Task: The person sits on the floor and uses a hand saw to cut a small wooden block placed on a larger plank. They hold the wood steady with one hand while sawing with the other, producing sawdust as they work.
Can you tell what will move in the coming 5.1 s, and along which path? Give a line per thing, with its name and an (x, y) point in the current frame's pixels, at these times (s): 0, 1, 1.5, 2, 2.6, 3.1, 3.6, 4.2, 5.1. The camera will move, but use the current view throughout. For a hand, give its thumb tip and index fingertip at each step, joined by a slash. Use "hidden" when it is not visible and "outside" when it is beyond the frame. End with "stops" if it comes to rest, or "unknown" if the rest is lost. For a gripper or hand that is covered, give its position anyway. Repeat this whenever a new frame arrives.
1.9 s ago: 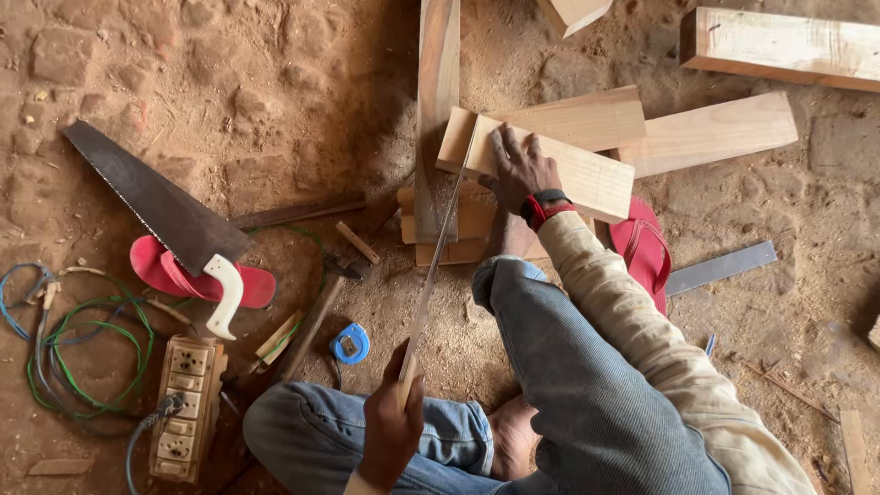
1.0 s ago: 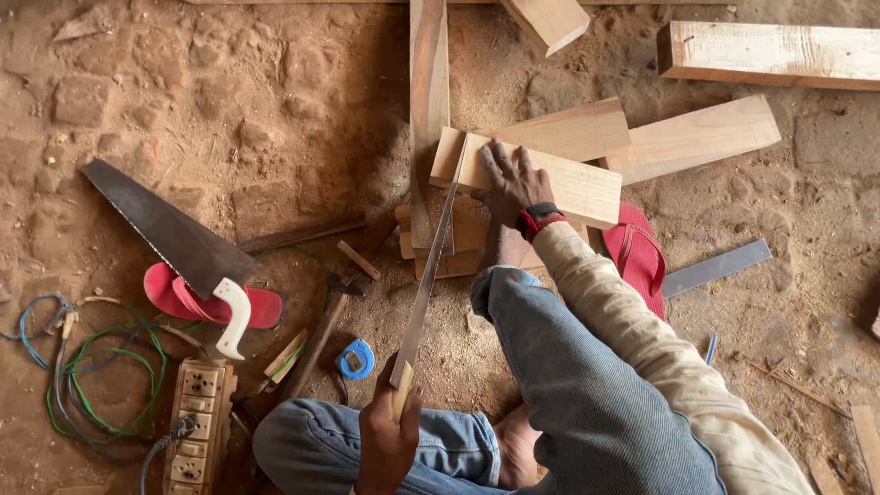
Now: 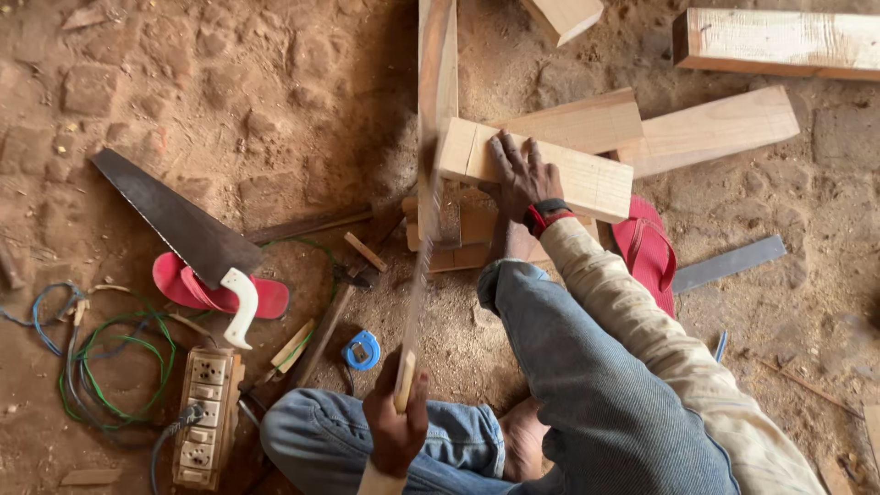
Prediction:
hand saw with pale wooden handle: (426, 241) (386, 241) (385, 255) (443, 258) (457, 235) (453, 246) (473, 129) (470, 145) (455, 204)
left hand: (421, 368)/(410, 340) (407, 365)/(387, 326) (405, 375)/(386, 338) (445, 358)/(426, 320) (460, 324)/(449, 301) (451, 349)/(435, 315) (474, 209)/(462, 188) (470, 238)/(460, 215) (449, 301)/(437, 274)
right hand: (482, 188)/(495, 137) (502, 178)/(511, 146) (516, 182)/(521, 143) (499, 194)/(493, 124) (495, 189)/(491, 130) (494, 177)/(492, 126) (487, 188)/(489, 131) (491, 180)/(491, 124) (487, 180)/(487, 122)

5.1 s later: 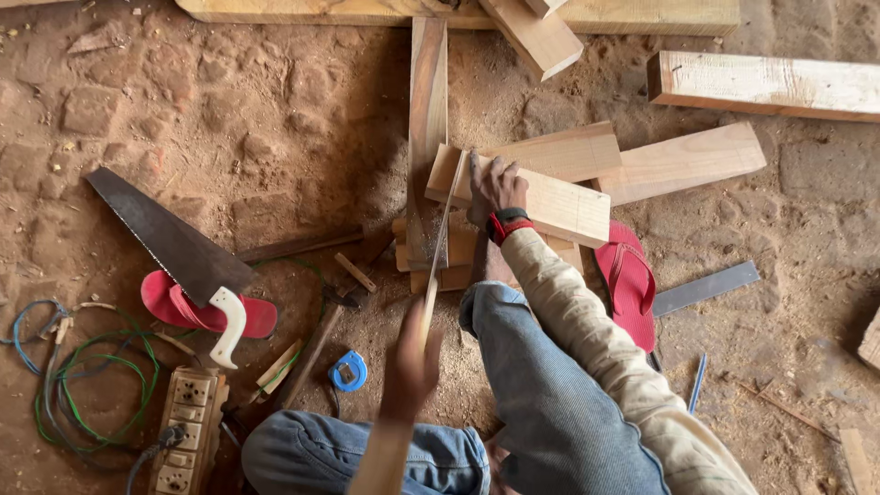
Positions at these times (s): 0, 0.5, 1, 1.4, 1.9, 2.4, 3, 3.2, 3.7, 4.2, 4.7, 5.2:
hand saw with pale wooden handle: (444, 227) (431, 292) (462, 163) (436, 316) (426, 319) (352, 328) (319, 307) (329, 300) (343, 301) (346, 293) (370, 293) (393, 282)
short pale wooden block with cut marks: (520, 195) (523, 194) (522, 193) (521, 190) (521, 189) (520, 187) (528, 192) (530, 207) (531, 204) (654, 44) (540, 194) (518, 193)
left hand: (436, 322)/(426, 295) (422, 408)/(405, 363) (460, 240)/(447, 214) (428, 430)/(406, 380) (414, 436)/(393, 381) (323, 468)/(284, 433) (345, 428)/(306, 395) (356, 416)/(323, 386) (371, 414)/(340, 387) (376, 410)/(346, 383) (387, 416)/(363, 388) (401, 409)/(380, 378)
right hand: (476, 204)/(477, 149) (477, 204)/(480, 149) (481, 205)/(481, 146) (479, 203)/(478, 149) (474, 208)/(479, 156) (464, 204)/(474, 151) (492, 197)/(514, 159) (502, 207)/(513, 178) (510, 211)/(517, 185) (644, 89)/(667, 77) (558, 206)/(554, 207) (542, 224)/(535, 228)

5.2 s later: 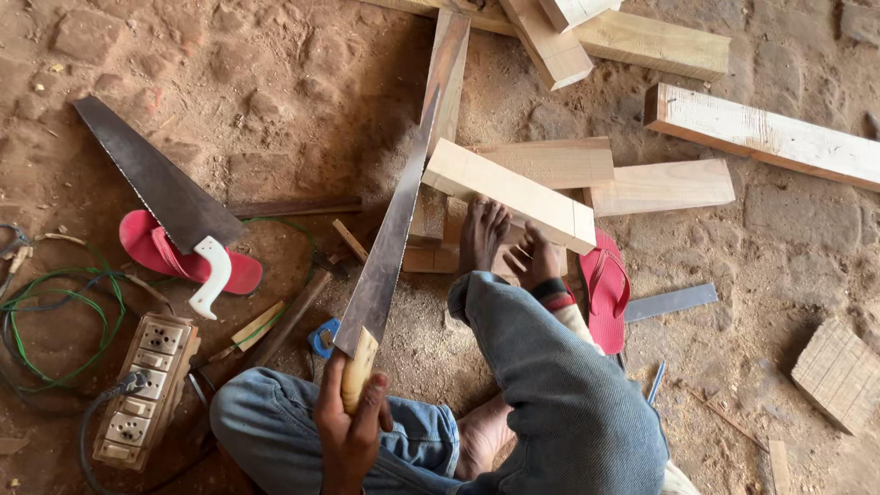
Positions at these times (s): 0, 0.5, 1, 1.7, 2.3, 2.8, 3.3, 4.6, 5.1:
hand saw with pale wooden handle: (388, 254) (396, 259) (420, 252) (462, 170) (463, 164) (441, 220) (436, 256) (456, 176) (462, 162)
left hand: (380, 377)/(361, 346) (381, 380)/(367, 348) (406, 353)/(393, 319) (447, 258)/(439, 250) (455, 238)/(447, 236) (425, 304)/(420, 295) (427, 329)/(417, 297) (443, 258)/(438, 243) (453, 234)/(446, 217)
right hand: (529, 228)/(521, 231) (485, 177)/(500, 152) (464, 228)/(474, 158) (462, 230)/(471, 162) stops

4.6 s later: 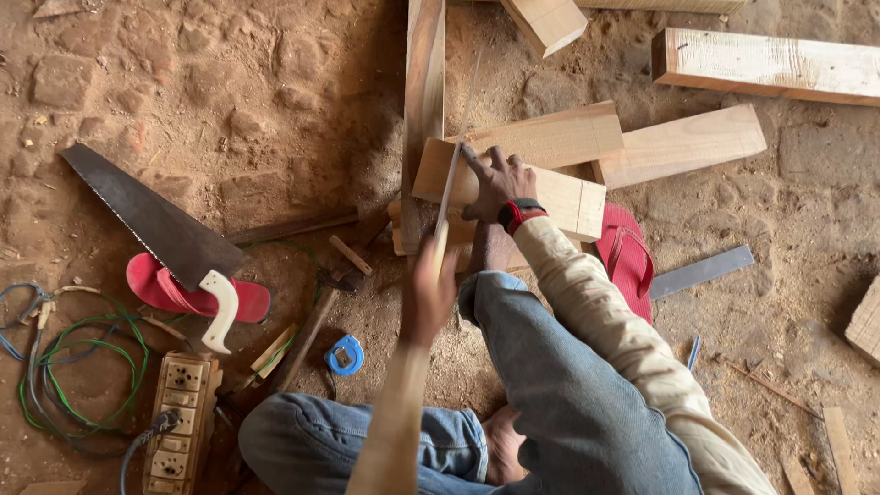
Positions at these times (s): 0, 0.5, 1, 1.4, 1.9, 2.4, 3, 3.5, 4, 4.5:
hand saw with pale wooden handle: (452, 168) (455, 155) (433, 263) (456, 152) (450, 176) (431, 278) (437, 245) (460, 142) (443, 213) (434, 267)
left hand: (450, 257)/(443, 240) (456, 232)/(447, 215) (426, 377)/(417, 359) (459, 231)/(448, 218) (452, 254)/(443, 241) (422, 392)/(404, 361) (434, 342)/(426, 331) (459, 218)/(450, 207) (439, 311)/(432, 296) (429, 370)/(412, 338)

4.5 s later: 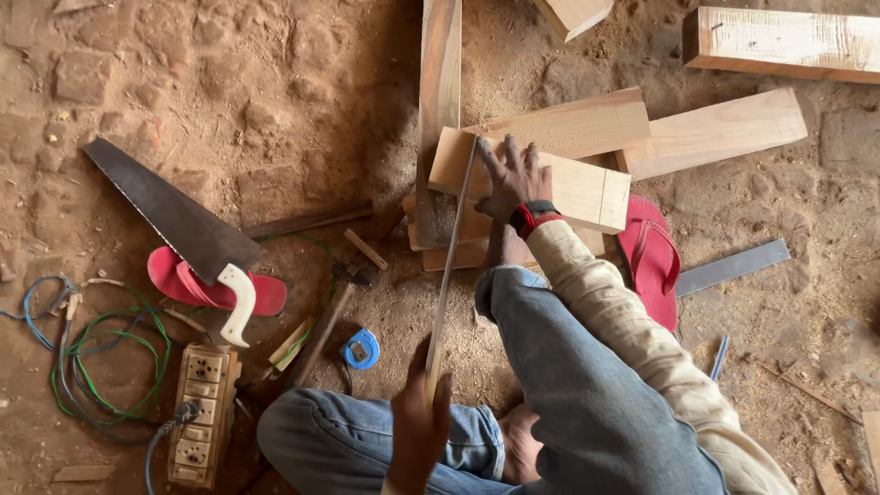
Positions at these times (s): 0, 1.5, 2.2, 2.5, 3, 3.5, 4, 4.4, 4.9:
hand saw with pale wooden handle: (450, 261) (447, 254) (447, 253) (466, 163) (449, 247) (457, 206) (479, 120) (446, 253) (462, 189)
left hand: (445, 366)/(428, 333) (440, 368)/(422, 337) (441, 369)/(426, 345) (463, 254)/(456, 243) (442, 354)/(424, 323) (455, 304)/(447, 289) (472, 217)/(466, 211) (437, 367)/(421, 337) (460, 281)/(451, 261)

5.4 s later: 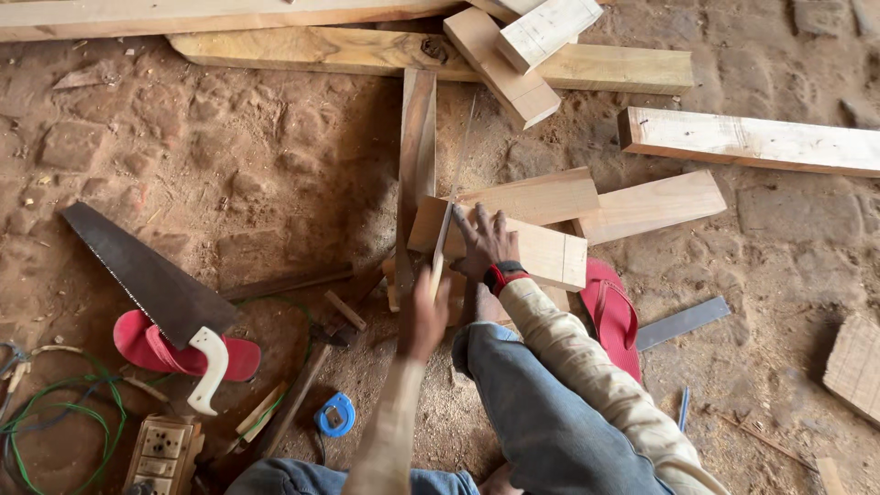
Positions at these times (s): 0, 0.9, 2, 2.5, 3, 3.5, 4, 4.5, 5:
hand saw with pale wooden handle: (451, 203) (444, 223) (432, 274) (421, 320) (435, 247) (449, 200) (420, 309) (416, 306) (450, 201)
left hand: (445, 291)/(439, 290) (440, 317)/(430, 302) (426, 359)/(417, 338) (404, 450)/(388, 416) (429, 339)/(422, 327) (439, 286)/(434, 290) (404, 432)/(389, 402) (401, 419)/(387, 388) (439, 285)/(433, 283)

